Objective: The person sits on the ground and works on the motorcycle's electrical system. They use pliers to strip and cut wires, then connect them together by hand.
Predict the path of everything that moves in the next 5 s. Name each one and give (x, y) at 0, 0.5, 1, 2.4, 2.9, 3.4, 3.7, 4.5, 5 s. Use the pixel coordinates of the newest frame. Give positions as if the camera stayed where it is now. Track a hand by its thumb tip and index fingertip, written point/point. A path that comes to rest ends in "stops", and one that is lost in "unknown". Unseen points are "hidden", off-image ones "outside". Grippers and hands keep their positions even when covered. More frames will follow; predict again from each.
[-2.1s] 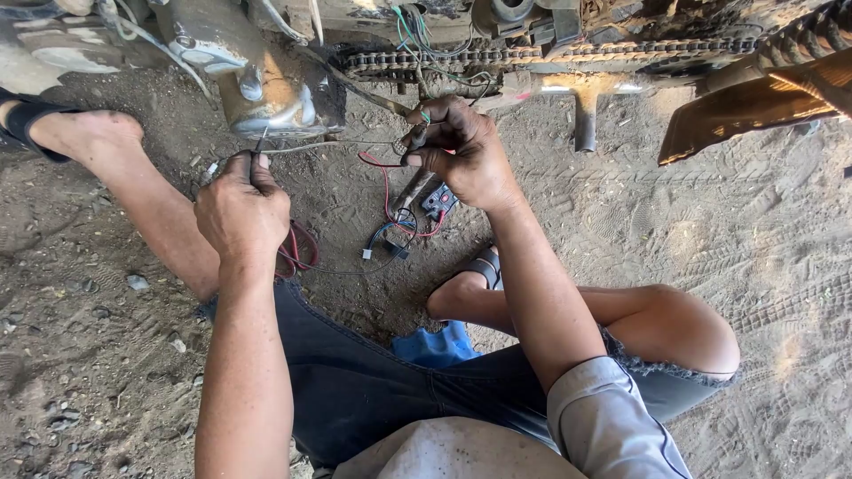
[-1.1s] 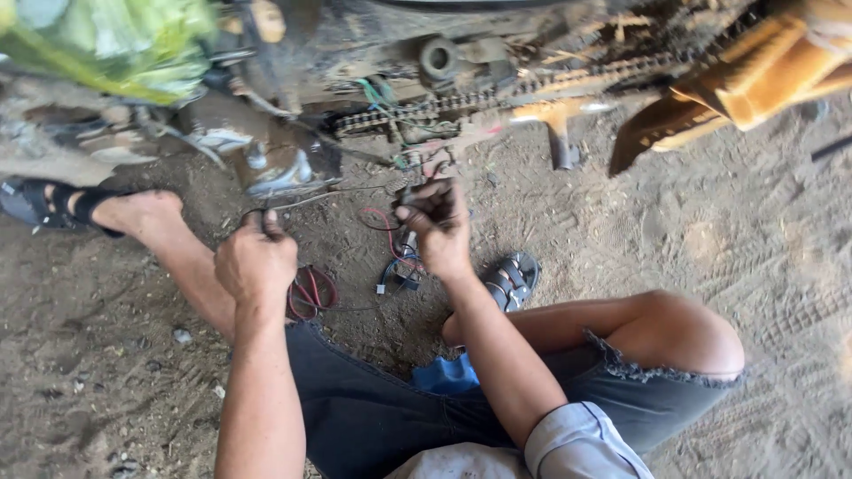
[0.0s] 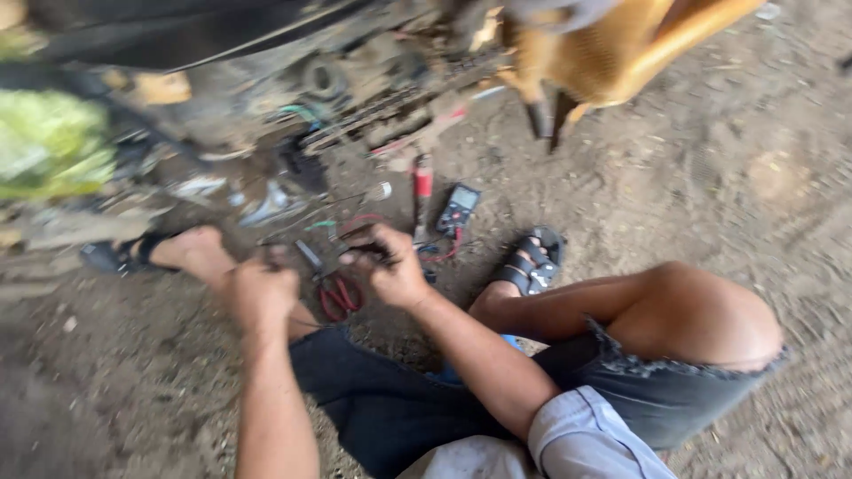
black test probe with lead: (270, 255) (262, 263) (254, 245) (254, 243) (254, 244) (254, 244) (258, 247) (252, 260) (256, 244)
test probe with red lead: (367, 249) (374, 250) (368, 250) (361, 262) (346, 276) (346, 277) (348, 276) (350, 280) (359, 276)
left hand: (270, 255)/(273, 262) (262, 272)/(263, 269) (258, 243)/(257, 256) (259, 246)/(259, 256) (259, 246)/(260, 257) (259, 246)/(259, 254) (269, 248)/(269, 260) (259, 258)/(258, 261) (260, 244)/(261, 254)
right hand: (341, 260)/(349, 248) (356, 255)/(363, 244) (349, 259)/(356, 251) (338, 266)/(346, 259) (323, 282)/(331, 274) (324, 282)/(330, 274) (323, 282)/(331, 274) (329, 282)/(337, 274) (335, 279)/(344, 270)

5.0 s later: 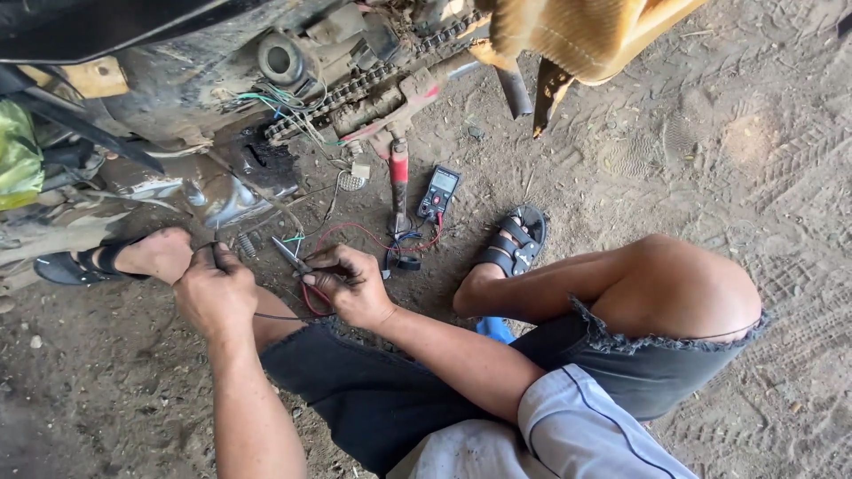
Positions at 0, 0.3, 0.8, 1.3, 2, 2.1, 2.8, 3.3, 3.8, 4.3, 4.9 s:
black test probe with lead: (216, 250) (216, 249) (222, 254) (241, 213) (200, 220) (195, 217) (178, 212) (193, 231) (249, 249) (292, 275) (366, 283)
test probe with red lead: (330, 270) (331, 268) (326, 273) (332, 270) (272, 300) (286, 294) (339, 240) (351, 231) (364, 225) (371, 211) (395, 199)
sleeved cable with green wire ends: (293, 221) (293, 221) (293, 221) (277, 228) (160, 203) (184, 187) (155, 193) (165, 232) (244, 230) (272, 216) (272, 216)
white plastic connector with wires: (359, 170) (359, 170) (359, 170) (359, 170) (289, 193) (323, 178) (201, 188) (243, 218) (350, 192) (360, 178) (376, 166)
left hand: (220, 250)/(223, 260) (221, 251)/(223, 258) (223, 257)/(226, 264) (255, 189)/(267, 197) (191, 187)/(217, 209) (216, 192)/(230, 200) (175, 180)/(195, 192) (192, 194)/(201, 204) (270, 227)/(260, 227) (295, 263)/(315, 270) (367, 270)/(378, 271)
right hand: (305, 276)/(313, 267) (305, 275)/(315, 267) (300, 279)/(307, 270) (307, 276)/(314, 266) (258, 301)/(251, 294) (271, 295)/(262, 283) (308, 246)/(307, 242) (319, 232)/(319, 228) (363, 198)/(351, 201) (372, 185)/(358, 182) (410, 172)/(391, 175)

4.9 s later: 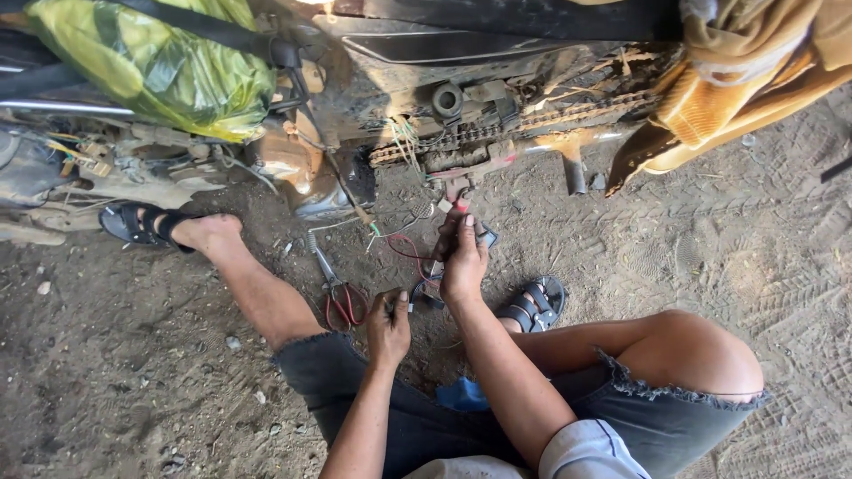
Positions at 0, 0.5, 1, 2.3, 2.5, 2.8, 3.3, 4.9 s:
red-handled scissors: (335, 289) (335, 289) (265, 264) (238, 307) (302, 264) (368, 231) (399, 191) hidden
test probe with red lead: (451, 236) (459, 254) (431, 226) (491, 185) (485, 187) (480, 196) (478, 196) (380, 226)
sleeved cable with green wire ends: (362, 216) (362, 216) (362, 216) (362, 216) (362, 216) (362, 216) (362, 216) (343, 199)
left hand: (398, 293)/(405, 298) (399, 305)/(396, 322) (355, 310)/(345, 313) (380, 344)/(365, 324) (419, 342)/(408, 317) (435, 310)/(418, 290) (429, 270)/(418, 261) unknown
right hand: (472, 217)/(454, 216) (440, 242)/(433, 244) (414, 230)/(411, 223) (469, 186)/(469, 177) (474, 182)/(465, 185) (460, 197)/(453, 191) (456, 197)/(454, 192) (353, 222)/(339, 207)

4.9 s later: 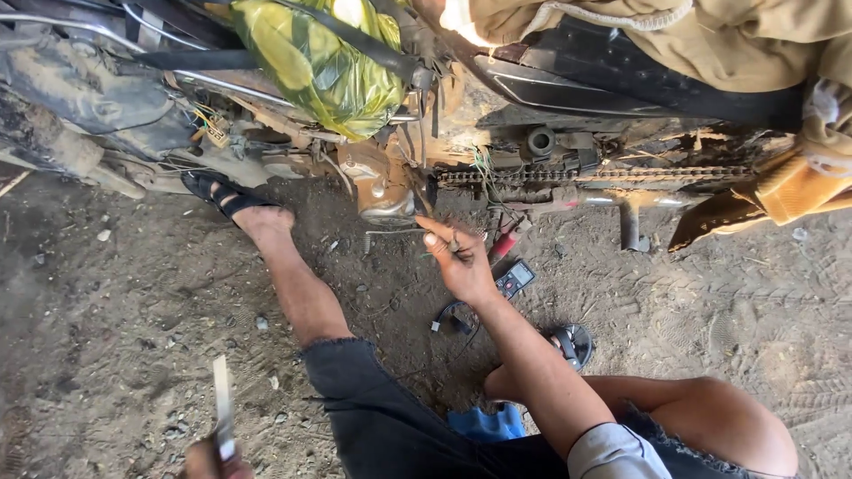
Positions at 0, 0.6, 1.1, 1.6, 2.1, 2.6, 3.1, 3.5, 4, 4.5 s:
red-handled scissors: hidden (391, 250) (368, 282) (381, 285) (388, 288) (383, 310) (387, 309) (391, 298) (402, 304) (389, 298)
test probe with red lead: (455, 247) (434, 247) (431, 242) (419, 246) (415, 252) (405, 266) (406, 267) (414, 260) (422, 258) (453, 240)
sleeved cable with green wire ends: (430, 216) (422, 228) (427, 220) (417, 221) (414, 220) (420, 219) (420, 223) (419, 219) (432, 213) (449, 212)
right hand: (431, 238)/(422, 221) (407, 255)/(410, 253) (408, 242)/(405, 241) (397, 258)/(396, 253) (392, 260)/(391, 260) (408, 269)/(390, 255) (407, 270)/(392, 260) (390, 272)/(395, 266) (395, 276)/(422, 267) (418, 257)/(431, 229)

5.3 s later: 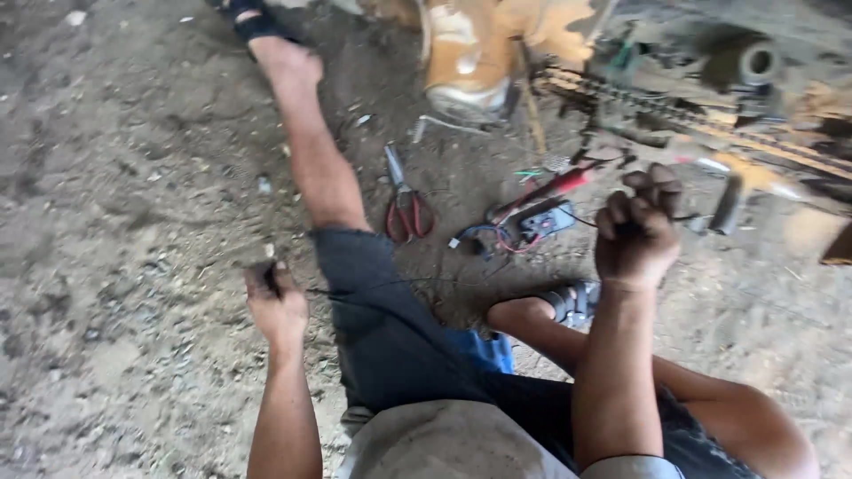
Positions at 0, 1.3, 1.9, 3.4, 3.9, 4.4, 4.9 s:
black test probe with lead: (272, 273) (545, 165) (545, 165) (554, 170) (550, 169) (436, 150) (435, 117)
test probe with red lead: (634, 224) (600, 181) (605, 183) (594, 183) (588, 187) (598, 193) (615, 191)
sleeved cable with green wire ends: (538, 144) (548, 132) (544, 126) (556, 126) (572, 125) (601, 133) (601, 133)
left hand: (283, 263)/(283, 269) (539, 173)/(567, 170) (533, 175)/(561, 171) (540, 190)/(566, 174) (540, 182)/(571, 178) (444, 154)/(433, 149) (442, 112)/(436, 111)
right hand: (635, 208)/(659, 180) (580, 178)/(580, 170) (587, 175)/(582, 178) (588, 170)/(578, 181) (579, 181)/(574, 193) (606, 182)/(598, 184) (634, 182)/(637, 174)

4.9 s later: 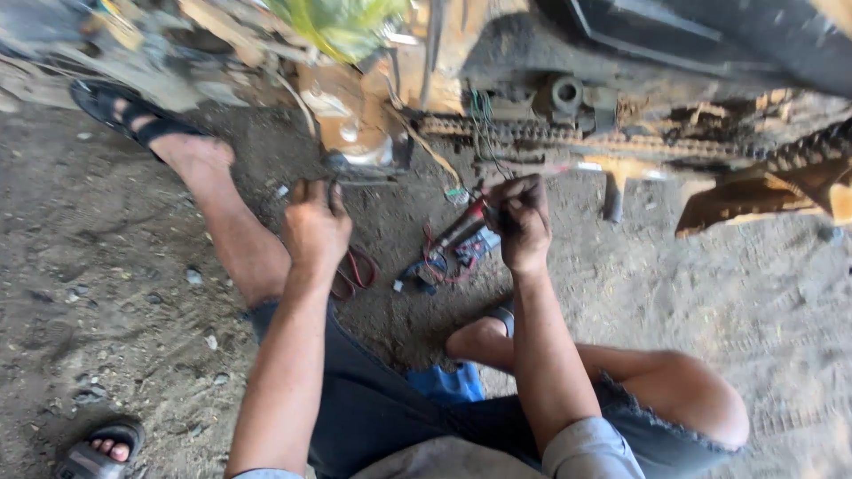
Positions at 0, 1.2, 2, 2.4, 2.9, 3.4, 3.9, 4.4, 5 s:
test probe with red lead: (501, 213) (503, 214) (479, 228) (463, 240) (460, 240) (466, 238) (468, 238) (479, 233) (474, 231)
right hand: (512, 202)/(513, 194) (517, 203)/(514, 196) (474, 228)/(484, 220) (446, 241)/(453, 233) (443, 240)/(455, 234) (445, 241)/(460, 235) (448, 239)/(462, 233) (465, 234)/(481, 228) (457, 229)/(477, 225)

